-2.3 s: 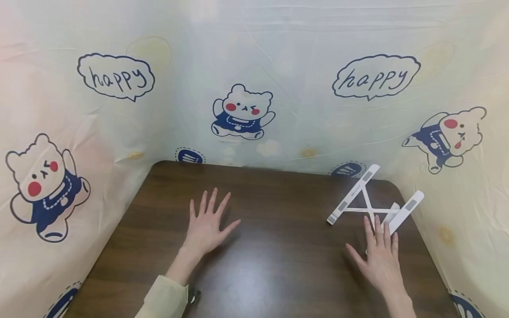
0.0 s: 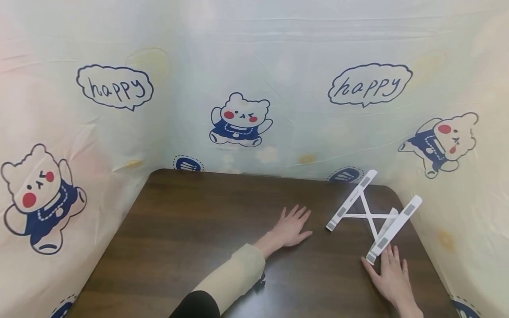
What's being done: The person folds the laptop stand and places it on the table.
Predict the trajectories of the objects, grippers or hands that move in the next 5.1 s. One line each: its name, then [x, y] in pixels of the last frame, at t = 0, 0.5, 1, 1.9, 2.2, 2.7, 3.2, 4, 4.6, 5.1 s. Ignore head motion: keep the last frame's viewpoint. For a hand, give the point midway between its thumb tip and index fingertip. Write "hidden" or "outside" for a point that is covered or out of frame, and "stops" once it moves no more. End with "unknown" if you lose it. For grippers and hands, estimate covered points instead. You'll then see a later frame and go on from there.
white folding laptop stand: [370, 216] [370, 216] [370, 216] [366, 217] [361, 218] [359, 219] [356, 219] [350, 221] [340, 223] [340, 223]
left hand: [304, 223] [313, 230] [320, 236] [316, 239] [312, 244] [310, 248] [308, 251] [303, 255] [295, 260] [306, 222]
right hand: [367, 250] [367, 249] [366, 249] [362, 253] [359, 254] [357, 256] [356, 258] [351, 261] [343, 261] [354, 244]

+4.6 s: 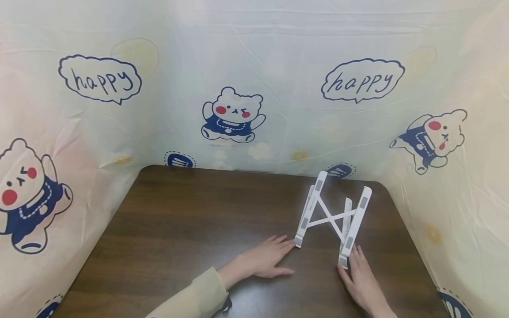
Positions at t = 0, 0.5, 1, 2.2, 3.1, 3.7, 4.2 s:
white folding laptop stand: [332, 219] [332, 219] [331, 219] [317, 221] [309, 225] [308, 224] [304, 225]
left hand: [287, 256] [298, 219] [302, 210] [287, 215] [280, 221] stops
right hand: [335, 256] [346, 240] [349, 230] [334, 230] [326, 232] [323, 232] [315, 231]

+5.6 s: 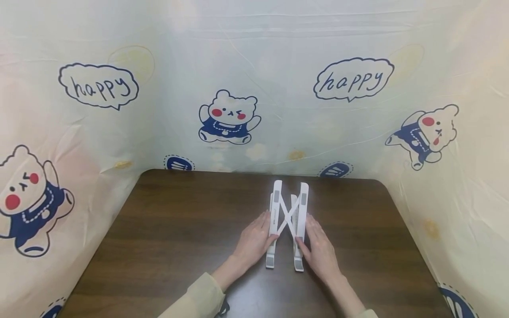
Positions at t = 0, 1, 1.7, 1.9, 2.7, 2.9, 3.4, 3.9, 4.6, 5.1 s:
white folding laptop stand: [288, 225] [280, 225] [279, 225] [278, 225] [275, 227] stops
left hand: [267, 225] [264, 226] [264, 226] [263, 227] [263, 229] [262, 229] [261, 238] [260, 255] stops
right hand: [294, 229] [282, 228] [279, 228] [278, 229] [274, 233] [272, 234] [274, 239] [273, 254] [272, 258] [272, 258]

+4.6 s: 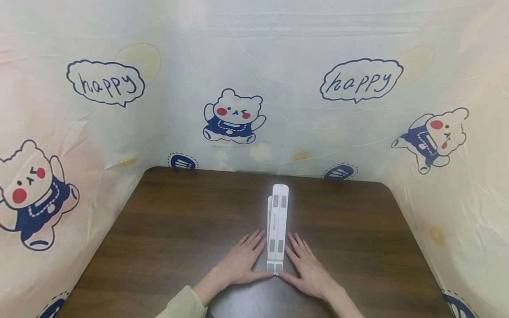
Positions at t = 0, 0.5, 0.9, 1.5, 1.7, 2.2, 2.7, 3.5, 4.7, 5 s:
right hand: [274, 259] [274, 259] [273, 259] [272, 261] [272, 262] [278, 252] [291, 215] [284, 198] [286, 200] [288, 201]

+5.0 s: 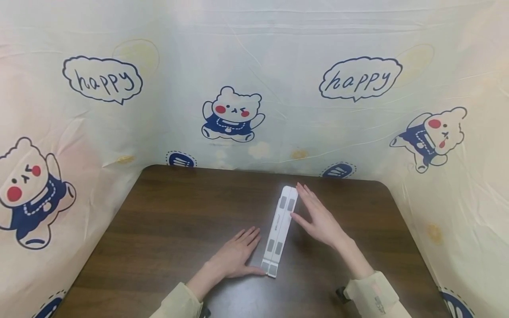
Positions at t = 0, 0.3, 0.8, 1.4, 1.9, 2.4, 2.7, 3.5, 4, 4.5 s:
right hand: [286, 200] [287, 202] [290, 203] [292, 206] [295, 208] stops

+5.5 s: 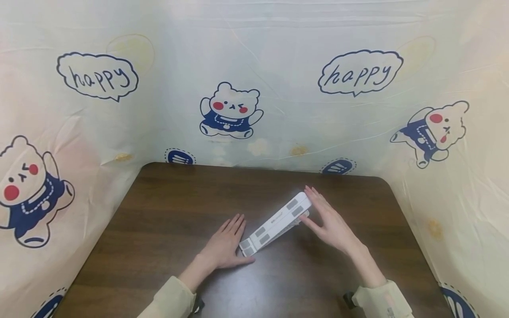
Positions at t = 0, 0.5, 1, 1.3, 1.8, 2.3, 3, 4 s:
left hand: [243, 240] [238, 236] [235, 234] [233, 235] [234, 236] [232, 233] [228, 228] [230, 227]

